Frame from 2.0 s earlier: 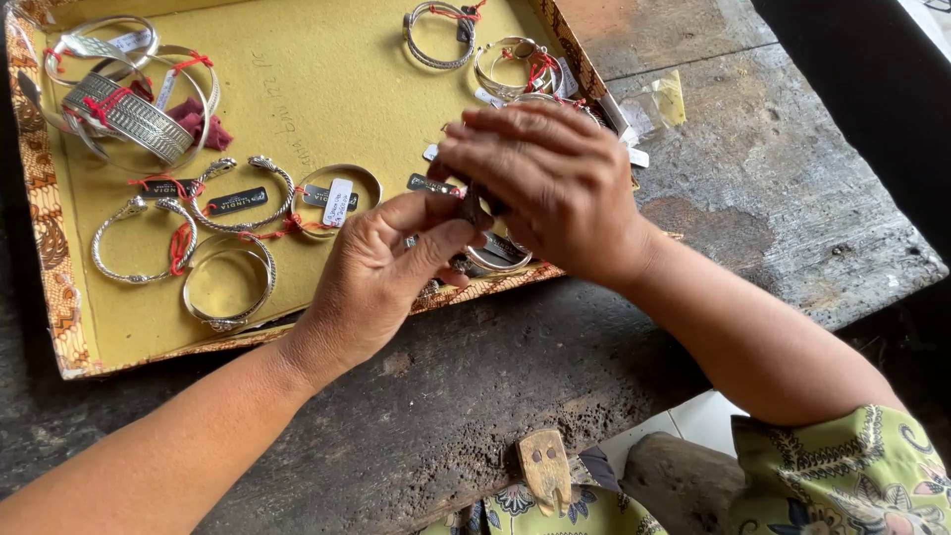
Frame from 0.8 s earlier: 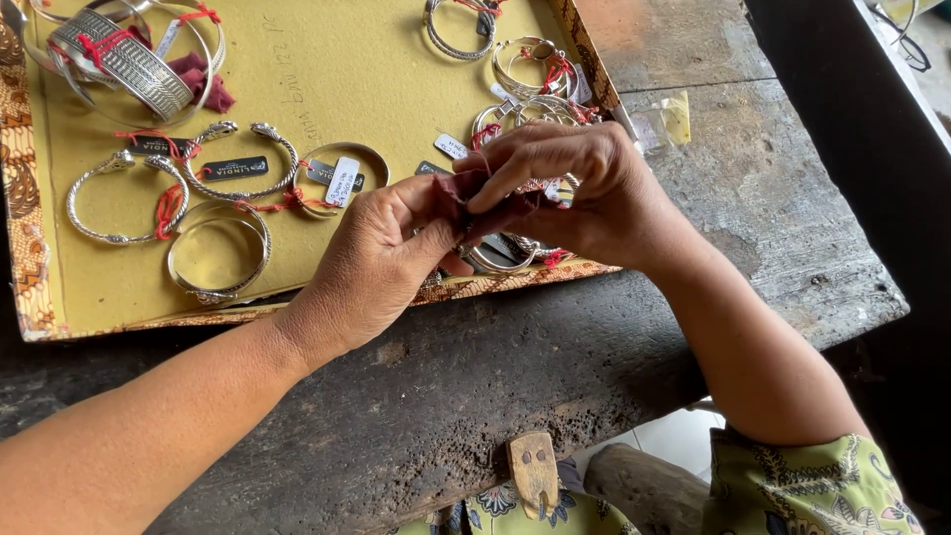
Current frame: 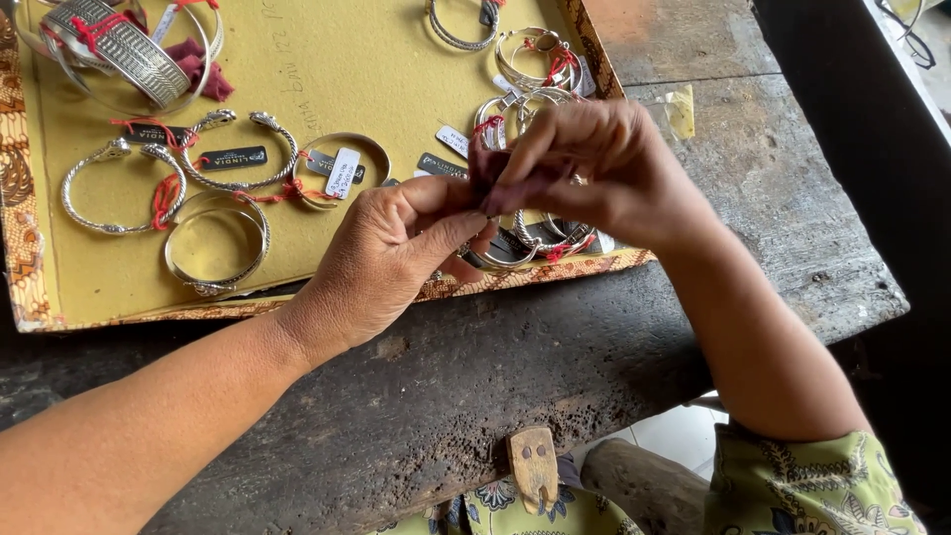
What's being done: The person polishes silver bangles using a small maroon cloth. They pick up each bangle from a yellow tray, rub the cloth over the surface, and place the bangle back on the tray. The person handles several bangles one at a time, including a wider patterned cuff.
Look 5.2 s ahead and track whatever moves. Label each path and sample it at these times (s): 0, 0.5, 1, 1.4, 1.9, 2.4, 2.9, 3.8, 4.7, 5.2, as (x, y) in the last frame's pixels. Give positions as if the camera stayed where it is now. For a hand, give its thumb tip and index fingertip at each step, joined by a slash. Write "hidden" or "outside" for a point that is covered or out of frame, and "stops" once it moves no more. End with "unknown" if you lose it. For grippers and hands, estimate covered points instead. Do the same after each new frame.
silver bangle with ornate ends: (473, 223) (469, 218) (467, 219) (479, 184) (472, 200) (454, 204) (442, 209) (449, 213) (471, 191) (472, 183)
small maroon polishing cloth: (505, 178) (499, 164) (496, 171) (526, 117) (499, 151) (509, 146) (479, 162) (487, 165) (499, 152) (507, 139)
left hand: (492, 218)/(508, 219) (479, 198)/(497, 189) (479, 202)/(497, 189) (475, 198)/(495, 181) (483, 201)/(494, 186) (484, 205)/(497, 179) (486, 206)/(478, 220) (485, 210)/(491, 213) (476, 193)/(493, 183) (470, 191)/(491, 178)
right hand: (502, 205)/(508, 195) (482, 206)/(493, 192) (473, 219)/(485, 208) (527, 136)/(533, 131) (486, 180)/(493, 167) (486, 184)/(498, 168) (472, 212)/(478, 191) (483, 219)/(488, 205) (487, 198)/(495, 179) (502, 169)/(515, 162)

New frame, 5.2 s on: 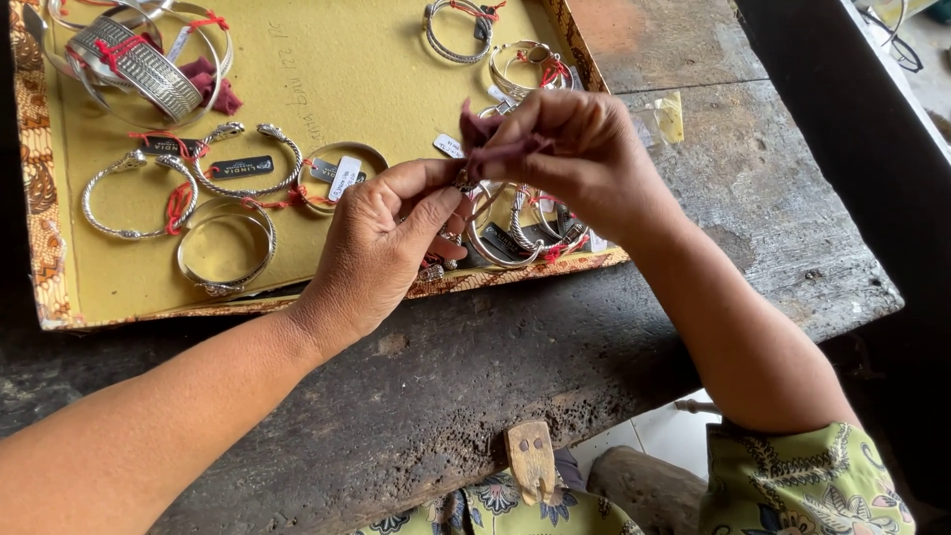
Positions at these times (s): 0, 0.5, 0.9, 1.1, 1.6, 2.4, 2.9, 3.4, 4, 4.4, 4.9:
silver bangle with ornate ends: (464, 186) (460, 192) (458, 196) (480, 180) (437, 168) (446, 176) (472, 173) (461, 177) (479, 184) stops
small maroon polishing cloth: (493, 141) (487, 152) (483, 154) (524, 101) (478, 154) (495, 165) (528, 118) (482, 175) (488, 153) (492, 156) (487, 165)
left hand: (462, 192)/(482, 180) (463, 187)/(483, 184) (469, 192)/(478, 185) (475, 206)/(479, 187) (479, 208)/(472, 208) (475, 217)/(469, 210) (469, 202)/(477, 186) (472, 192)/(471, 187) (482, 208)/(474, 210) (473, 197)/(479, 189) (464, 197)/(472, 183)
right hand: (490, 171)/(502, 163) (475, 187)/(482, 169) (478, 184)/(486, 172) (518, 129)/(529, 129) (482, 208)/(487, 188) (474, 192)/(480, 181) (525, 141)/(533, 127) (483, 172)/(464, 142) (499, 147)/(465, 130) (492, 178)/(464, 149) (480, 158)/(444, 137)

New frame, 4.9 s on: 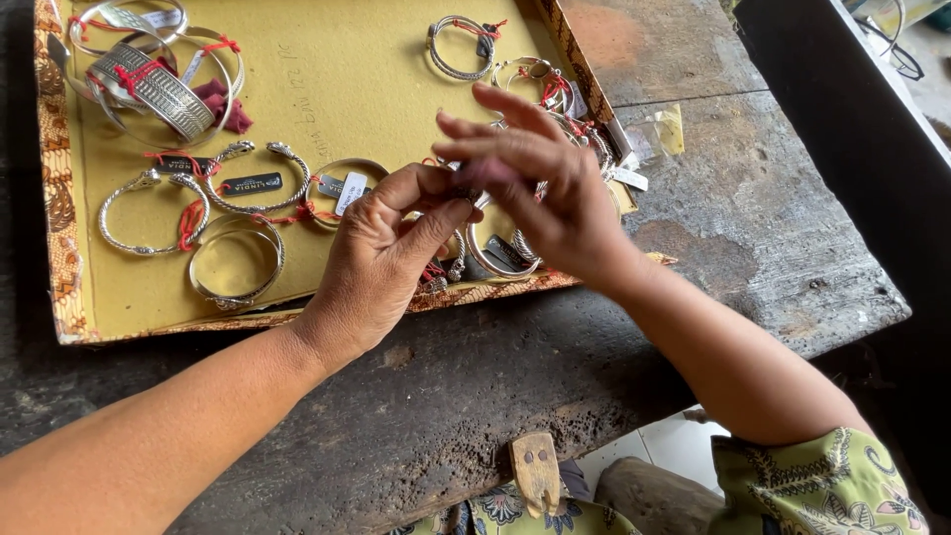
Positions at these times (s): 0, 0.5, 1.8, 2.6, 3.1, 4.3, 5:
small maroon polishing cloth: (484, 174) (497, 174) (505, 206) (503, 200) (502, 196) (506, 205) (533, 191)
left hand: (463, 205)/(471, 191) (464, 207)/(471, 188) (495, 225)/(505, 221) (502, 228)/(501, 221) (490, 215)/(498, 201) (509, 245)/(508, 239) (497, 230)/(493, 225)
right hand: (478, 167)/(443, 147) (486, 168)/(452, 134) (519, 177)/(488, 193) (496, 173)/(488, 199) (500, 154)/(484, 180) (493, 155)/(486, 185) (523, 119)/(490, 154)

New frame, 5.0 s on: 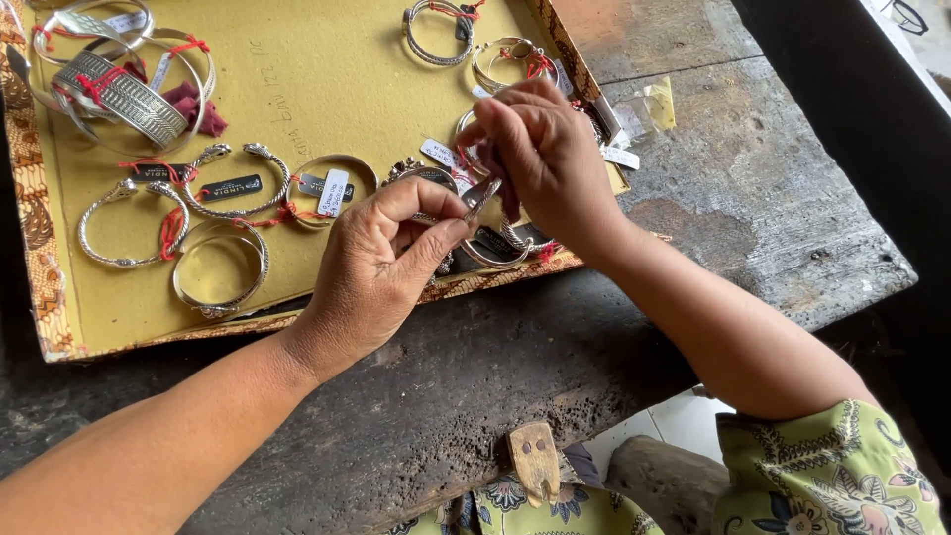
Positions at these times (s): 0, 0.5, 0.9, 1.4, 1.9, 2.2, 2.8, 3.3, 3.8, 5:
silver bangle with ornate ends: (461, 193) (450, 191) (455, 190) (458, 191) (439, 188) (465, 191) (435, 186) (466, 188) (452, 190) (435, 188)
small maroon polishing cloth: (505, 186) (475, 167) (503, 196) (508, 200) (505, 193) (503, 188) (507, 188) (509, 188) (476, 179) hidden
left hand: (471, 228)/(467, 223) (461, 223)/(460, 216) (462, 220)/(460, 215) (468, 221)/(467, 215) (464, 226)/(467, 201) (459, 221)/(458, 218) (464, 216)/(465, 210) (461, 221)/(461, 222) (464, 222)/(455, 225) (473, 222)/(477, 215)
right hand: (486, 111)/(460, 148) (467, 124)/(458, 155) (478, 121)/(456, 150) (474, 122)/(459, 148) (442, 168)/(457, 177) (476, 112)/(477, 160) (441, 164)/(447, 185) (478, 107)/(480, 155) (465, 135)/(460, 157) (436, 170)/(442, 189)

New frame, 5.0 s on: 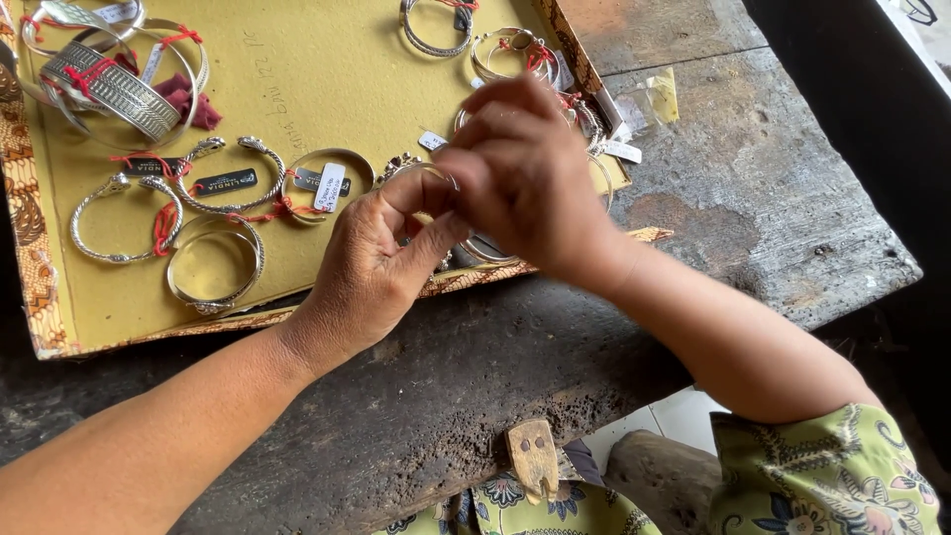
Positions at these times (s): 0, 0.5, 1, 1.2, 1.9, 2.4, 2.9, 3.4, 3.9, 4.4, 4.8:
silver bangle with ornate ends: (434, 181) (479, 179) (445, 182) (477, 165) (450, 193) (471, 157) (471, 159) (468, 169) (480, 195) (444, 255) (450, 198)
small maroon polishing cloth: hidden (521, 173) (520, 172) (520, 172) (491, 166) (492, 146) (494, 141) (471, 169) (461, 168) (453, 237) (452, 163)
left hand: (472, 216)/(477, 209) (468, 213)/(471, 208) (471, 215)/(467, 218) (454, 194)/(456, 198) (437, 182)/(441, 193) (459, 206)/(453, 209) (460, 207)/(456, 217) (461, 206)/(460, 215) (452, 188)/(449, 180) (472, 214)/(460, 190) (461, 208)/(453, 192)
right hand: (434, 163)/(441, 182) (485, 95)/(449, 135) (460, 121)/(483, 173) (489, 83)/(474, 153) (469, 148)/(460, 107) (480, 126)/(460, 119) (486, 122)/(466, 104) (474, 134)/(450, 112) (447, 151)/(423, 127) (449, 210)/(404, 177) (452, 153)/(425, 142)

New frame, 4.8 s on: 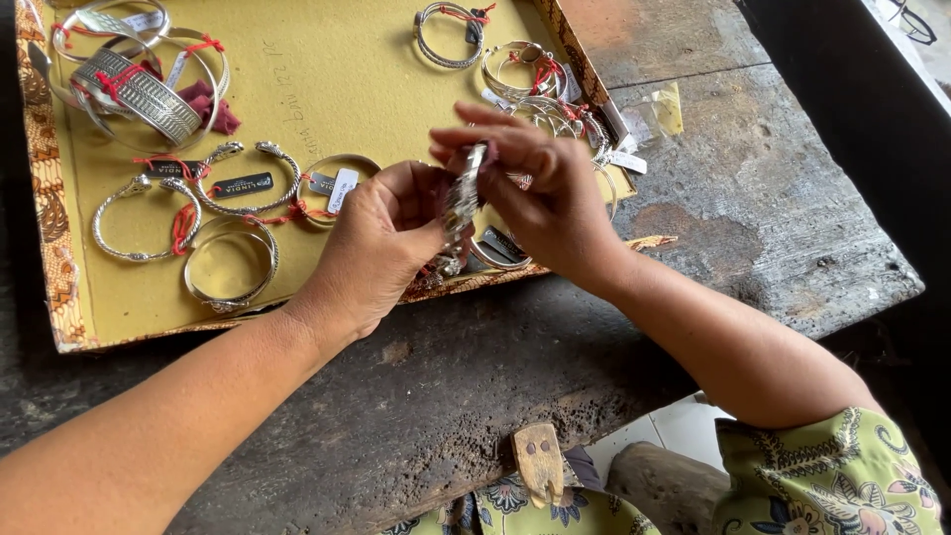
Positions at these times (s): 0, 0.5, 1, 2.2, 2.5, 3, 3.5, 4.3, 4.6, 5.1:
silver bangle with ornate ends: (461, 205) (444, 208) (484, 201) (456, 206) (456, 194) (480, 179) (458, 170) (459, 197) (475, 187) (480, 198)
small maroon polishing cloth: (464, 171) (456, 175) (479, 166) (450, 183) (469, 185) (500, 170) (512, 160) (493, 203) (527, 129) (522, 175)
left hand: (471, 215)/(463, 199) (462, 226)/(461, 215) (474, 207)/(474, 186) (461, 203)/(449, 224) (450, 221)/(471, 220) (463, 195)/(471, 183) (444, 178)/(451, 169) (470, 201)/(464, 201) (469, 204)/(463, 197) (472, 208)/(468, 201)
right hand: (464, 161)/(438, 150) (451, 175)/(424, 156) (520, 136)/(476, 109) (467, 163)/(431, 144) (473, 163)/(447, 121) (512, 143)/(476, 118) (517, 142)/(490, 139) (486, 188)/(468, 180) (541, 106)/(528, 95) (514, 163)/(510, 161)

